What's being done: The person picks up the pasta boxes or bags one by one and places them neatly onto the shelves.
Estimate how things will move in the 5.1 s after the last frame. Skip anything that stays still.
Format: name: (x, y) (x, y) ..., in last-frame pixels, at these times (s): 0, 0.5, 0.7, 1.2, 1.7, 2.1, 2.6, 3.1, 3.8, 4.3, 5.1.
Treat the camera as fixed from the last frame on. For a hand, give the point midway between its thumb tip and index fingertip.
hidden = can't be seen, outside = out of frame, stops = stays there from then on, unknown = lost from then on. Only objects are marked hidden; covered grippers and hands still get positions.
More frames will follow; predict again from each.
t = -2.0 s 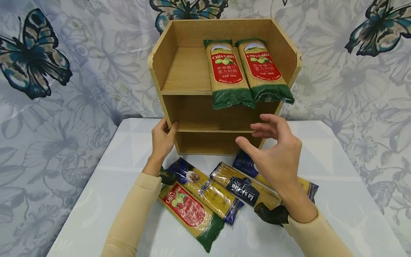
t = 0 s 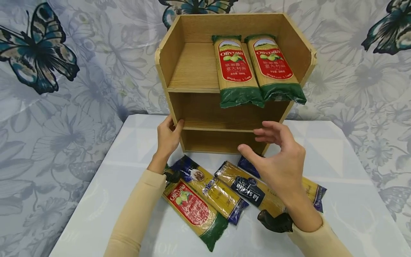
right hand: (252, 136) (244, 144) (238, 151) (220, 170) (209, 187) (206, 196) (202, 213) (204, 216) (204, 226) (204, 225) (205, 218)

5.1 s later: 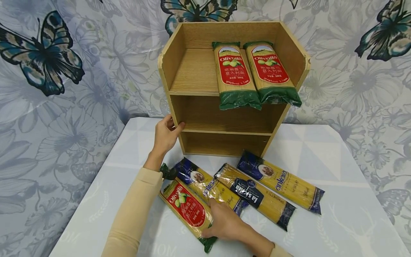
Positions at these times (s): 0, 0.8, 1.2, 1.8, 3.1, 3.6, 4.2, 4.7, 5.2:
green and red Olivoila spaghetti bag: (187, 208) (186, 209) (185, 210) (189, 209) (210, 214) (220, 206) (224, 196) (224, 173) (215, 152)
right hand: (204, 219) (201, 228) (198, 230) (202, 227) (230, 227) (243, 222) (250, 214) (250, 201) (233, 185)

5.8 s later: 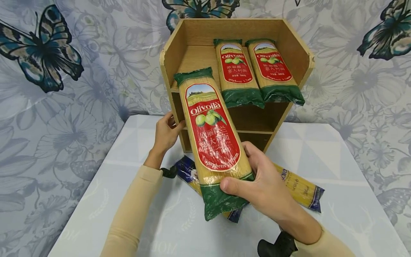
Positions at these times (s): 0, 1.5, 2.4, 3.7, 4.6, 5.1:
green and red Olivoila spaghetti bag: (211, 133) (204, 106) (202, 96) (200, 81) (199, 76) (200, 74)
right hand: (222, 161) (206, 126) (208, 118) (206, 102) (205, 97) (205, 95)

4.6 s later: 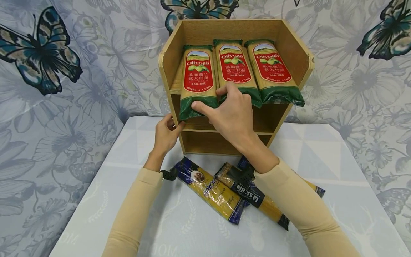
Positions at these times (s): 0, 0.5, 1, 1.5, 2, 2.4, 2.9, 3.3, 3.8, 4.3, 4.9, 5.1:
right hand: (205, 98) (204, 96) (204, 95) (204, 92) (204, 92) (203, 95) (213, 108) (230, 133) (255, 143) (273, 154) (291, 160) (293, 162)

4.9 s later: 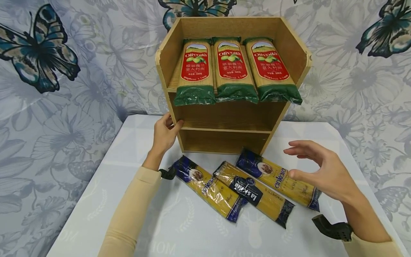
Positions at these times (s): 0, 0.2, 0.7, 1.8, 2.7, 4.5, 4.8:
right hand: (288, 158) (291, 160) (295, 167) (300, 190) (299, 199) unknown

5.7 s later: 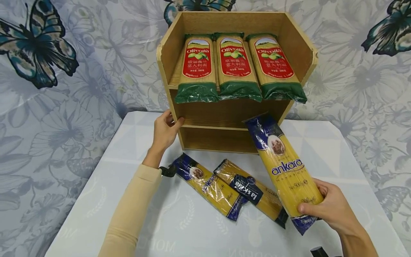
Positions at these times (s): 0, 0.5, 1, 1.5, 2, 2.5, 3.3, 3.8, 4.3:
blue and yellow Ankara spaghetti bag: (284, 171) (281, 163) (277, 161) (275, 159) (274, 157) (269, 147) (264, 136) stops
right hand: (297, 198) (289, 187) (282, 183) (280, 180) (280, 180) (279, 171) (274, 156) (276, 160) (275, 159)

